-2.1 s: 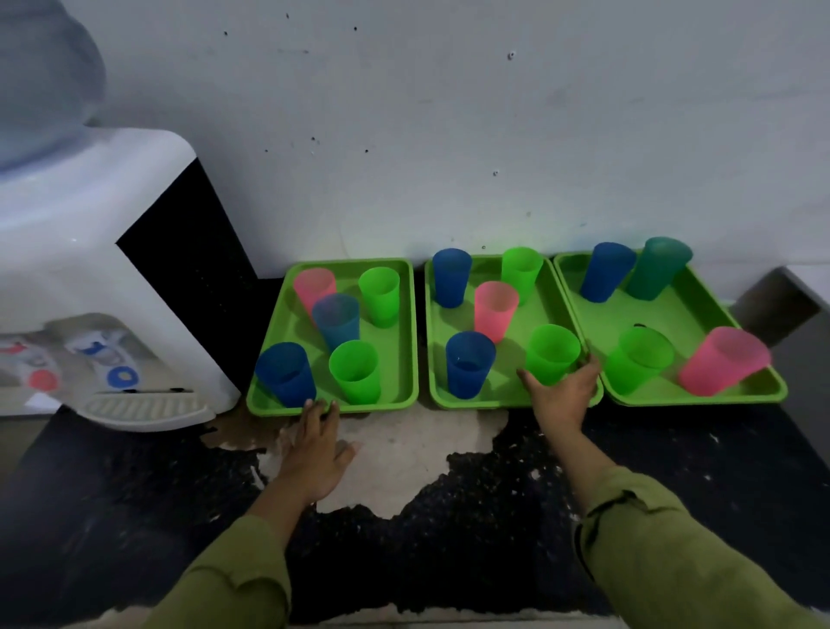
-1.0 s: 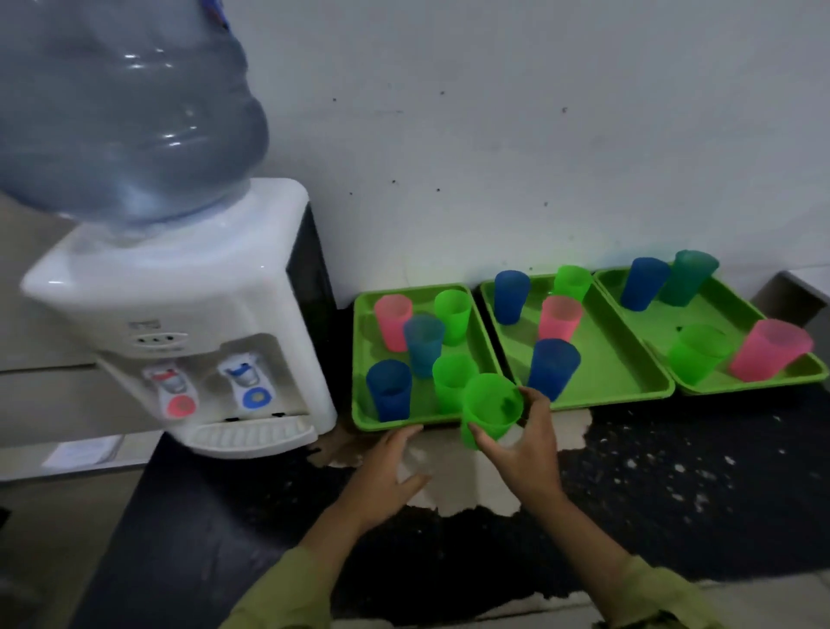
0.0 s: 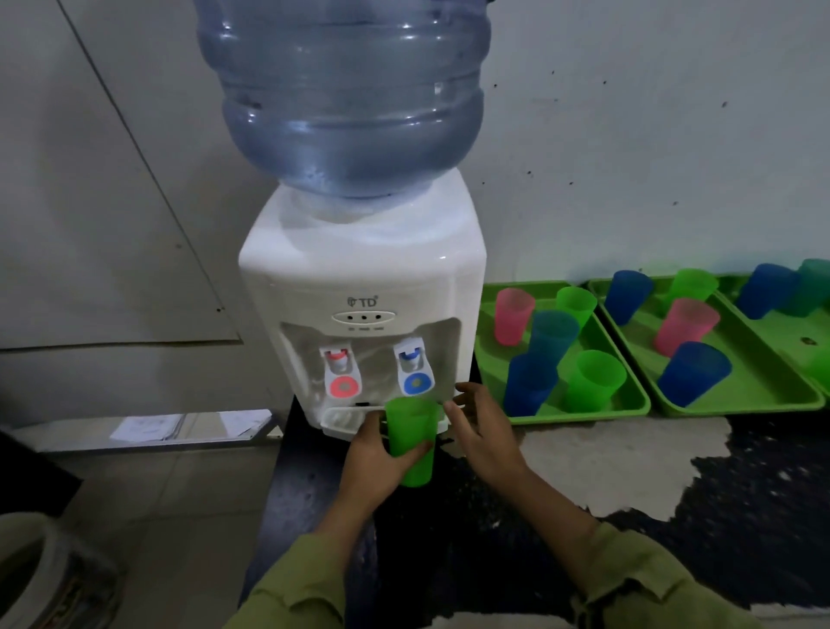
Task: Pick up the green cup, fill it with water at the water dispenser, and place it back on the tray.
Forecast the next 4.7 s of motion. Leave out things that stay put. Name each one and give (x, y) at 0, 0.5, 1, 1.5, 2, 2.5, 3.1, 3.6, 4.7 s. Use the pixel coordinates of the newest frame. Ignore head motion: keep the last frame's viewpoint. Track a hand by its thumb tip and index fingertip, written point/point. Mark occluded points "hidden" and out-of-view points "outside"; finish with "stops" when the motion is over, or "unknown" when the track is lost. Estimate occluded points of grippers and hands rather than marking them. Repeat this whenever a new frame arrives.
green plastic cup: (412, 438) (409, 402) stops
left hand: (431, 443)/(399, 415) (425, 420)/(400, 383) (426, 423)/(402, 387) (432, 420)/(399, 379) (431, 419)/(401, 378) (429, 421)/(398, 375) (429, 422)/(397, 379) stops
right hand: (446, 401)/(453, 385) (427, 378)/(434, 378) (423, 389)/(434, 406) (461, 328)/(483, 335) (447, 321)/(473, 257) (448, 322)/(472, 257) (451, 323)/(471, 258) (453, 325)/(472, 263) (422, 346)/(451, 372)

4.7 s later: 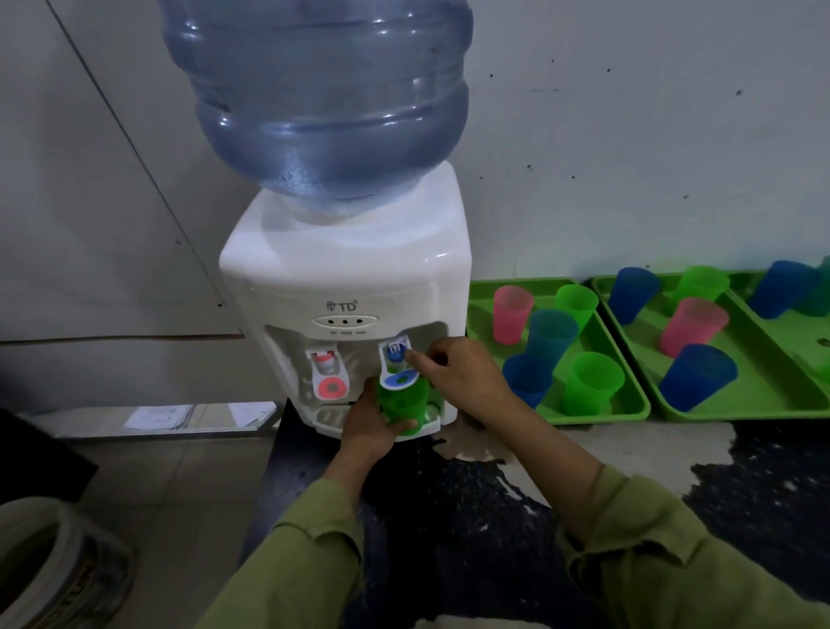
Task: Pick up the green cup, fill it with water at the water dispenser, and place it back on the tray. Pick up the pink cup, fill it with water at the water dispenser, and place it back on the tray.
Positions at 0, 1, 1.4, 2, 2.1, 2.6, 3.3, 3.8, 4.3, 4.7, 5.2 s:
green plastic cup: (403, 402) (403, 405) (404, 414) (467, 446) (507, 444) (718, 444) (772, 366) (765, 372) (771, 377) stops
pink plastic cup: (693, 324) (693, 324) (693, 324) (693, 324) (693, 324) (693, 324) (693, 324) (693, 324) (693, 324) (696, 324) (725, 289)
left hand: (418, 425)/(388, 383) (416, 420)/(392, 384) (416, 435)/(387, 400) (480, 481)/(457, 430) (517, 482)/(497, 428) (699, 468)/(672, 415) (686, 453)/(647, 400) (685, 419)/(657, 390) (739, 316)/(702, 283) (723, 331)/(681, 294) (758, 296)/(712, 259)
right hand: (406, 350)/(435, 378) (418, 377)/(431, 385) (447, 427)/(451, 414) (471, 493)/(479, 423) (502, 482)/(510, 424) (714, 482)/(725, 437) (761, 398)/(783, 373) (758, 399)/(779, 377) (761, 406)/(792, 369) (757, 405)/(784, 370) (776, 408)/(825, 369)

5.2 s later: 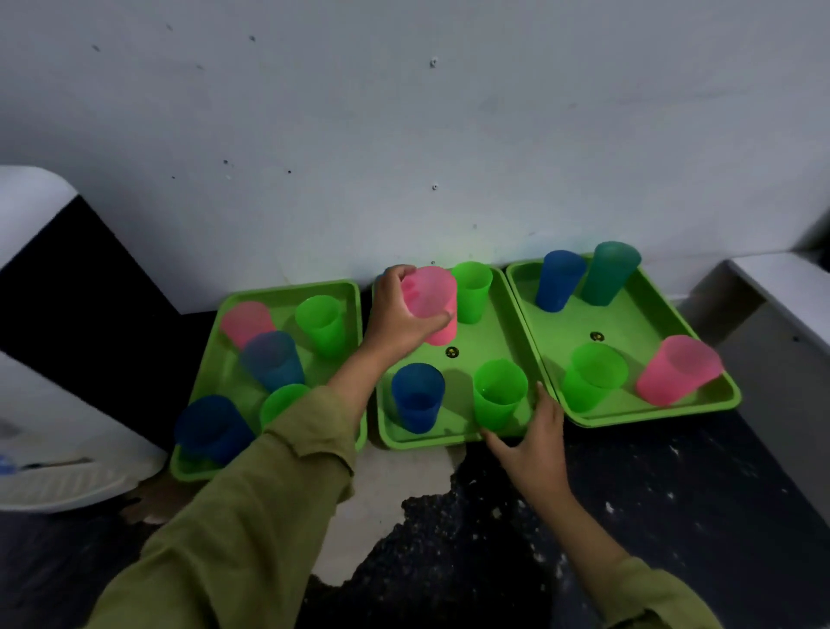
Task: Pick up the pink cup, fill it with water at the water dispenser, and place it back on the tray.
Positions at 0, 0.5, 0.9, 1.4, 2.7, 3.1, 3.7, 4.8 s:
pink plastic cup: (431, 303) (283, 389) (92, 516) outside outside outside outside outside
left hand: (449, 313)/(412, 270) (297, 397)/(259, 340) (74, 544)/(78, 464) outside outside outside outside outside
right hand: (481, 433)/(538, 384) (395, 425)/(437, 389) (197, 448)/(215, 428) outside/(29, 397) outside outside outside outside/(23, 362)

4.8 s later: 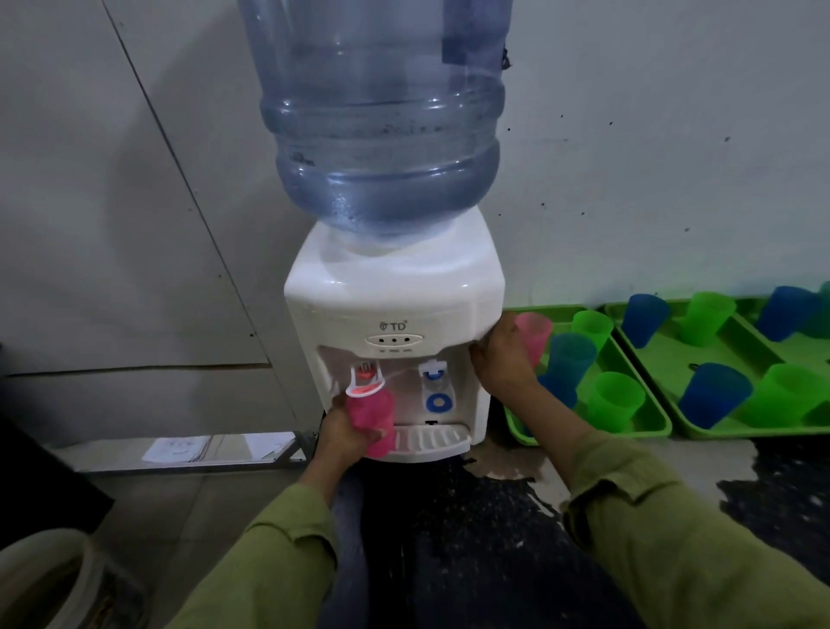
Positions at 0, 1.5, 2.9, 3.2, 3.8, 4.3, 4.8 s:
pink plastic cup: (372, 418) (371, 420) (370, 423) (369, 422) (371, 426) (387, 460) (568, 479)
red dispenser tap lever: (366, 386) (366, 386) (373, 412) (372, 410) stops
left hand: (383, 435)/(356, 398) (385, 437)/(357, 399) (390, 427)/(360, 401) (387, 427)/(357, 402) (391, 442)/(359, 408) (412, 474)/(369, 443) (611, 497)/(554, 457)
right hand: (478, 344)/(492, 322) (479, 362)/(486, 335) (381, 402)/(390, 419) (376, 403)/(388, 416) (400, 434)/(410, 442) (465, 467)/(472, 460) (645, 490)/(639, 466)

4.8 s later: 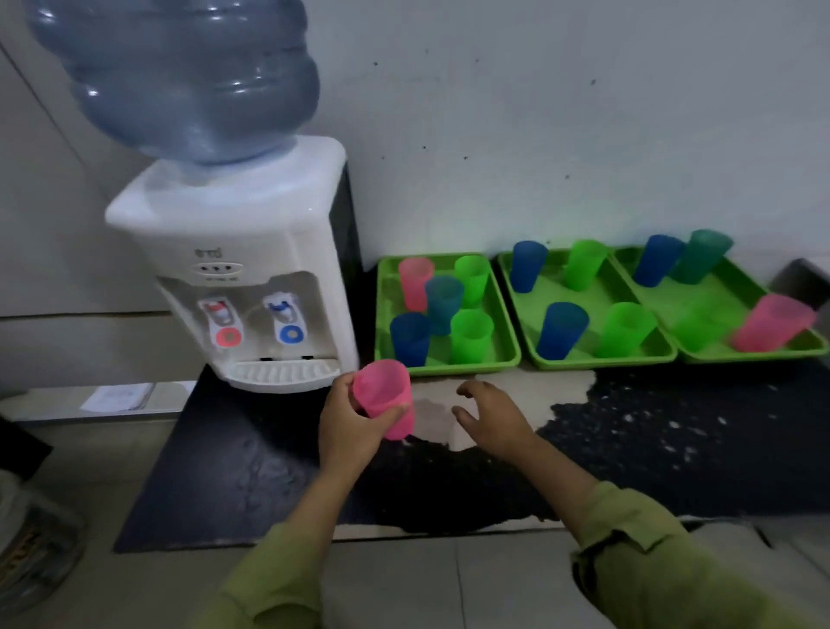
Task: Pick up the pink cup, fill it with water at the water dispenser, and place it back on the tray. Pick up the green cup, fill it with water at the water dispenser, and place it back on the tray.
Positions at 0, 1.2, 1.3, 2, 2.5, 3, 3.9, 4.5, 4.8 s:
pink plastic cup: (385, 397) (571, 262) (571, 273) (569, 292) stops
green plastic cup: (585, 263) (585, 263) (585, 263) (585, 263) (582, 262) (588, 224) (402, 307) (285, 367) (245, 371)
left hand: (409, 408)/(369, 377) (591, 265)/(560, 241) (591, 276)/(562, 252) (595, 297)/(564, 270) (585, 267)/(562, 267) (556, 258)/(542, 251) (350, 320)/(347, 315) (216, 355)/(216, 353) (189, 337)/(191, 333)
right hand: (454, 406)/(460, 387) (625, 271)/(628, 270) (620, 280)/(623, 276) (600, 279)/(613, 262) (578, 266)/(596, 247) (580, 229)/(603, 202) (379, 306)/(417, 274) (255, 376)/(294, 336) (214, 378)/(256, 347)

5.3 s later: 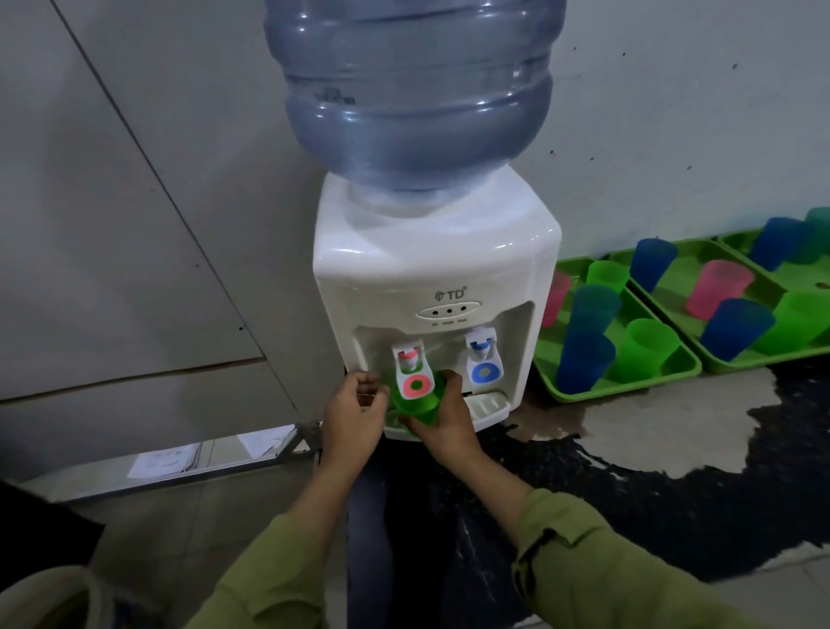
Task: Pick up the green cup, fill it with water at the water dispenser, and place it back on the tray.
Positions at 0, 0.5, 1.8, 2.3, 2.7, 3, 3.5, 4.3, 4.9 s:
red dispenser tap lever: (416, 385) (416, 385) (416, 368) stops
left hand: (382, 389)/(382, 382) (406, 385)/(403, 397) (369, 363)/(342, 359) (366, 353)/(342, 340) (366, 354)/(341, 344) (366, 355)/(341, 342) (364, 354)/(340, 342) (363, 354)/(338, 341) (384, 350)/(374, 371)

